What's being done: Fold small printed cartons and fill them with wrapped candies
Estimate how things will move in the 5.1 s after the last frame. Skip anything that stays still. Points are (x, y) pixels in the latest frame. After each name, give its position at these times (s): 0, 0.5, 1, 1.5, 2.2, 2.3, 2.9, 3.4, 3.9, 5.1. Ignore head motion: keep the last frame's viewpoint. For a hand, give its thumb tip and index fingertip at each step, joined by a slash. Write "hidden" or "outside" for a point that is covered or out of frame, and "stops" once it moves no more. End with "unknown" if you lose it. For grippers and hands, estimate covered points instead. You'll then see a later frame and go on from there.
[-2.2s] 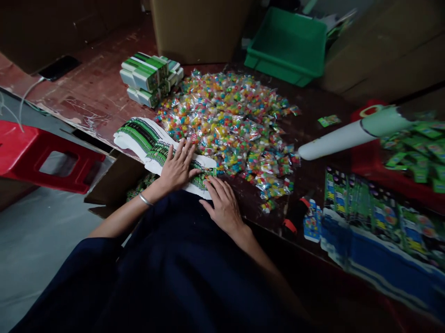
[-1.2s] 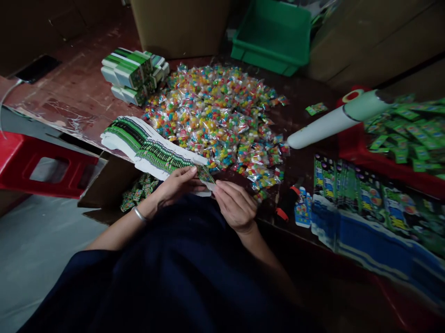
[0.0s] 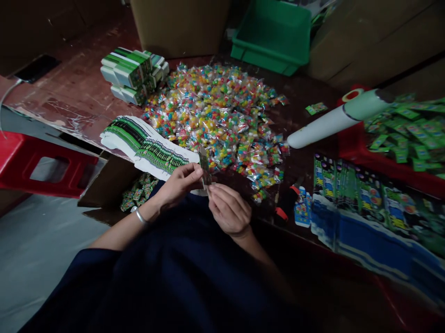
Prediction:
small green printed carton: (204, 170) (206, 185) (214, 178) (213, 183) (209, 191) (209, 190) (210, 192) (207, 195) (200, 167) (217, 187)
left hand: (204, 170)/(202, 176) (207, 194)/(218, 187) (215, 185)/(213, 183) (210, 188)/(210, 163) (209, 188)/(215, 181) (208, 186)/(212, 179) (206, 189)/(209, 175) (206, 190)/(208, 182) (200, 178)/(197, 165) (217, 191)/(218, 176)
right hand: (210, 198)/(203, 195) (210, 194)/(213, 177) (218, 186)/(224, 181) (217, 181)/(223, 170) (217, 178)/(216, 183) (217, 179)/(216, 179) (215, 176)/(219, 179) (213, 189)/(213, 184) (258, 196)/(259, 193) (225, 180)/(223, 176)

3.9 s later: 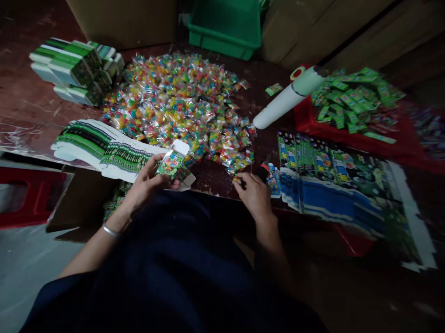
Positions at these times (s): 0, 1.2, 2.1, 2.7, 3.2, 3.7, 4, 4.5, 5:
small green printed carton: (172, 163) (191, 180) (188, 184) hidden hidden hidden hidden hidden hidden
small green printed carton: (185, 173) (185, 173) (185, 173) (185, 173) (176, 165) (174, 180) (178, 181) (180, 171) (182, 184)
left hand: (173, 175)/(170, 161) (191, 184)/(190, 169) (186, 185)/(188, 167) (127, 188)/(129, 168) (173, 167)/(170, 173) (179, 180)/(188, 170) (185, 184)/(190, 181) (183, 175)/(171, 157) (185, 184)/(184, 173)
right hand: (234, 180)/(235, 178) (198, 171)/(196, 168) (194, 165)/(193, 174) (189, 187)/(182, 174) (195, 179)/(187, 177) (180, 190)/(182, 164) (188, 183)/(196, 175) (188, 171)/(191, 164) (191, 172)/(192, 176)

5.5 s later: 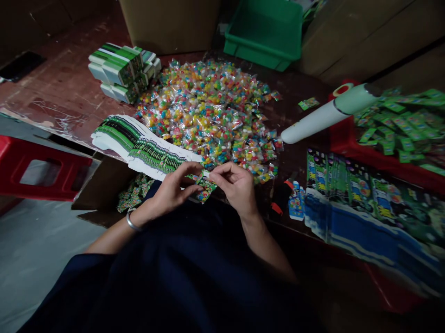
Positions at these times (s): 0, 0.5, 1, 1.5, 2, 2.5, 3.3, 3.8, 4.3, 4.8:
small green printed carton: (204, 188) (198, 185) (186, 163) (212, 181) (210, 179) (210, 185) (206, 186) hidden hidden hidden
clear packet of colorful candies: hidden hidden (251, 183) (240, 174) hidden hidden hidden hidden hidden hidden
left hand: (202, 188)/(201, 170) (195, 179)/(189, 170) (191, 174)/(189, 160) (210, 188)/(210, 181) (211, 185)/(206, 163) (212, 188)/(206, 172) (205, 188)/(209, 168) unknown
right hand: (209, 172)/(213, 174) (225, 174)/(221, 167) (247, 186)/(249, 179) (247, 175)/(249, 171) (221, 178)/(220, 166) (218, 176)/(220, 176) (213, 171)/(214, 180) (200, 196)/(196, 184) (212, 185)/(205, 184) (199, 199)/(204, 168)

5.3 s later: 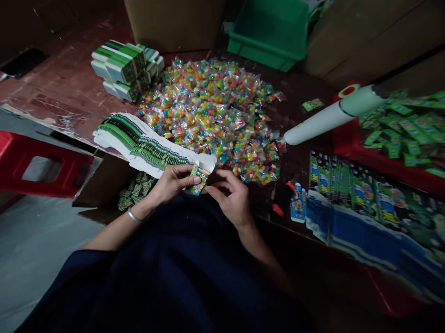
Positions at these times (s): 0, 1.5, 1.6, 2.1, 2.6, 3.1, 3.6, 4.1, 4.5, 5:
small green printed carton: (200, 177) (203, 188) (203, 187) (196, 179) (203, 174) (212, 178) (210, 184) (210, 183) (205, 185) hidden
clear packet of colorful candies: hidden hidden hidden (241, 170) (255, 168) hidden hidden hidden hidden hidden
left hand: (206, 183)/(204, 179) (204, 186)/(201, 167) (203, 185)/(204, 166) (194, 175)/(182, 166) (203, 185)/(203, 173) (210, 187)/(208, 177) (211, 189)/(206, 173) (206, 186)/(204, 168) (204, 187)/(207, 170) (145, 170)/(145, 160)
right hand: (207, 184)/(214, 174) (210, 170)/(214, 175) (211, 170)/(214, 178) (234, 171)/(238, 166) (257, 164)/(253, 165) (220, 169)/(215, 168) (216, 173)/(217, 174) (212, 169)/(218, 170) (218, 169)/(210, 176) (201, 194)/(196, 183)

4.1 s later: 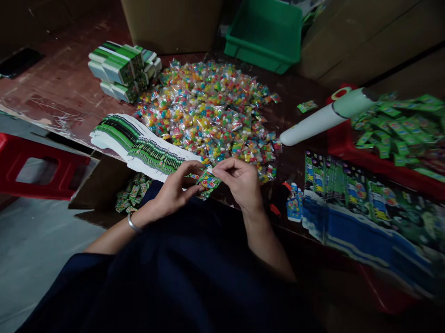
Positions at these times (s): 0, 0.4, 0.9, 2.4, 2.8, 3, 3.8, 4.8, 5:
small green printed carton: hidden hidden (195, 174) (205, 173) (203, 185) (200, 187) (202, 188) (178, 164) (181, 164)
left hand: (204, 187)/(202, 169) (202, 188)/(205, 170) (143, 171)/(144, 161) (204, 176)/(198, 167) (203, 184)/(203, 170) (201, 184)/(202, 175) (200, 186)/(200, 169) (178, 177)/(173, 158) (178, 175)/(178, 168)
right hand: (211, 169)/(216, 171) (216, 170)/(208, 177) (199, 195)/(194, 183) (208, 177)/(207, 182) (208, 177)/(208, 171) (210, 175)/(207, 177) (208, 173)/(211, 177) (204, 164)/(200, 152) (203, 162)/(201, 159)

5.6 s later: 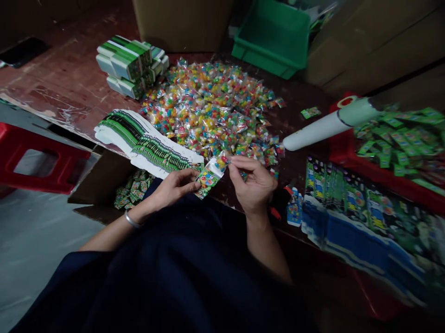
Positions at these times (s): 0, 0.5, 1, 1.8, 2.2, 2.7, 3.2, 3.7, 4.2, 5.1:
small green printed carton: (199, 175) (199, 175) (199, 175) (199, 175) (199, 175) (200, 171) (212, 189) (227, 186) (222, 183) (215, 194)
left hand: (204, 184)/(204, 181) (209, 188)/(208, 165) (212, 188)/(206, 172) (205, 187)/(211, 170) unknown
right hand: (231, 165)/(229, 164) (211, 181)/(214, 172) (219, 174)/(221, 170) (215, 169)/(213, 176) (200, 195)/(196, 183) (215, 187)/(208, 186) (208, 202)/(216, 176) (225, 193)/(229, 186) (226, 181)/(230, 168) (224, 180)/(225, 181)

